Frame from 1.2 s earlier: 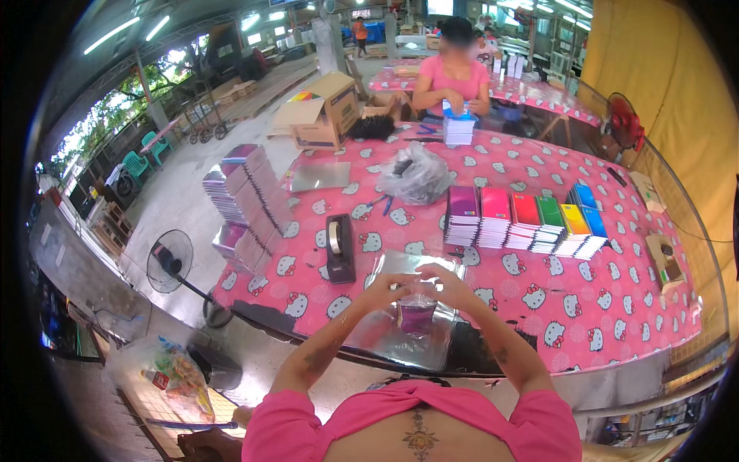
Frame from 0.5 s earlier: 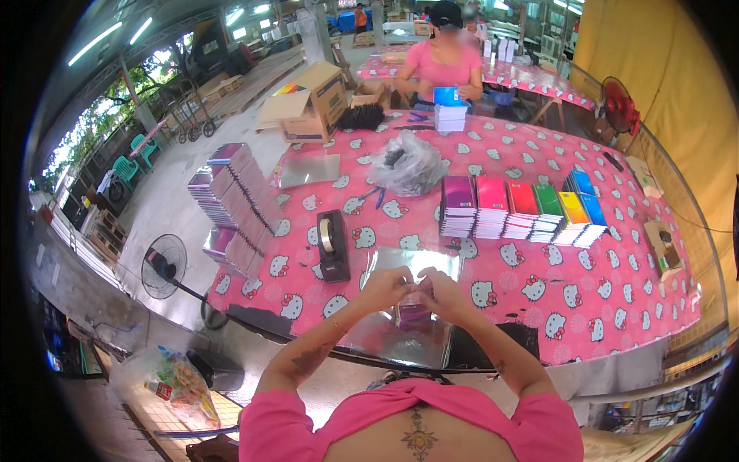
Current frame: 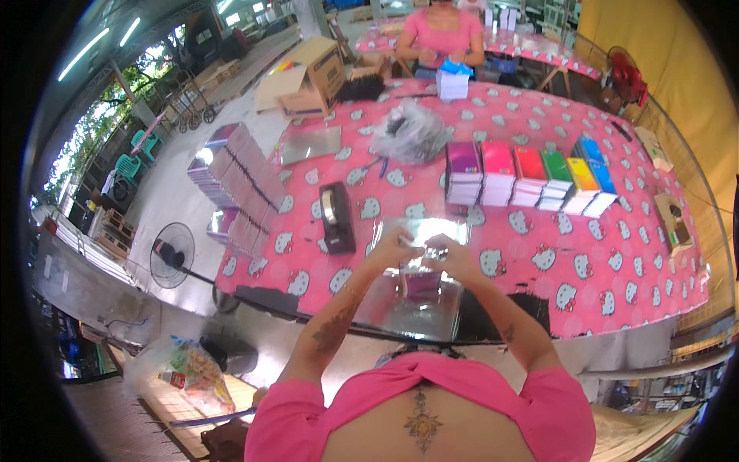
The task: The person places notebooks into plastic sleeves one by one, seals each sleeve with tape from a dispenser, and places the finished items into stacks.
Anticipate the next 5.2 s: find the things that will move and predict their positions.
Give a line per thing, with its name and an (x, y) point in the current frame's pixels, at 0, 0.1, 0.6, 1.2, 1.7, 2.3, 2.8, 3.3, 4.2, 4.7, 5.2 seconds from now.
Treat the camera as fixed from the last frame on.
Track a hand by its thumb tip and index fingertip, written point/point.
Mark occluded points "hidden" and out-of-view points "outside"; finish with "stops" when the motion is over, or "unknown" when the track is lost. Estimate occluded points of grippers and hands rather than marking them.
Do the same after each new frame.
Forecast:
purple notebook pack in clear plastic sleeve: (421, 277) (423, 276) (422, 275) (425, 275) (422, 276) (215, 223) (200, 210) (244, 202) stops
blue notebook: (603, 177) (603, 177) (603, 177) (603, 177) (603, 177) (603, 177) (603, 177) (603, 177) (581, 278) (612, 254) (612, 254)
yellow notebook: (582, 174) (582, 174) (582, 174) (582, 174) (582, 174) (582, 174) (582, 174) (582, 174) (598, 274) (636, 250) (636, 250)
green notebook: (557, 166) (557, 166) (557, 166) (557, 166) (557, 166) (557, 166) (557, 166) (557, 166) (557, 166) (552, 165) (571, 276)
red notebook: (530, 163) (530, 163) (530, 163) (530, 163) (530, 163) (530, 163) (530, 163) (530, 163) (530, 163) (524, 163) (552, 172)
left hand: (417, 249)/(411, 237) (394, 237)/(386, 224) (335, 233)/(335, 232) (411, 246)/(408, 239) (395, 253)/(403, 240) (225, 227)/(219, 229) (195, 226)/(191, 240) (498, 205)/(493, 186) (574, 258)/(569, 249) (527, 188)/(527, 169) (548, 177)/(546, 174)
right hand: (422, 262)/(427, 244) (424, 261)/(429, 243) (426, 258)/(431, 243) (426, 257)/(432, 239) (436, 252)/(441, 238) (473, 259)/(468, 256) (491, 277)/(487, 275) (584, 205)/(593, 188) (570, 278)/(571, 263) (555, 191)/(557, 170) (566, 297)/(562, 289)

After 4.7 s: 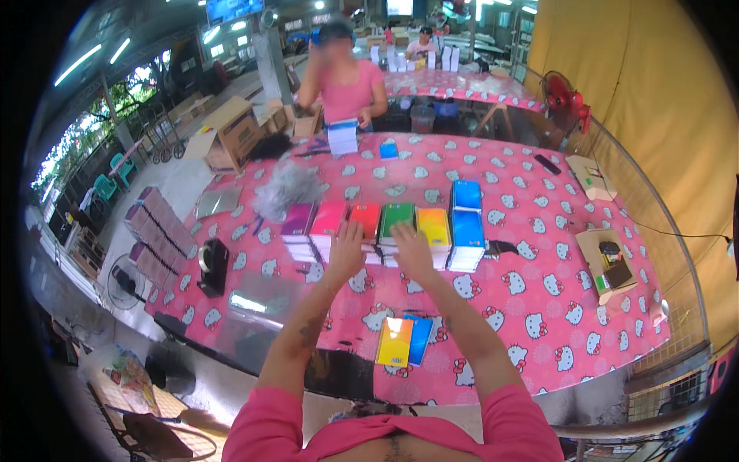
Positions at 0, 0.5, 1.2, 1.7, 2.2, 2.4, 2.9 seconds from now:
green notebook: (397, 219) (410, 339) (409, 343) (417, 345) (419, 339) (422, 336) hidden
red notebook: (364, 219) (369, 230) (365, 336) (394, 351) (397, 352) (400, 349) (391, 352)
pink notebook: (328, 218) (328, 218) (328, 218) (328, 218) (335, 220) (339, 260) (418, 339)
left hand: (368, 244)/(366, 225) (359, 236)/(359, 232) (368, 325)/(351, 304) (394, 334)/(390, 316) (327, 242)/(328, 227) (353, 259)/(349, 258) (331, 242)/(334, 227)
right hand: (402, 247)/(401, 224) (406, 360)/(399, 352) (411, 343)/(416, 330) (421, 349)/(428, 337) (424, 345)/(430, 335) (422, 344)/(434, 331) (429, 334)/(442, 322)

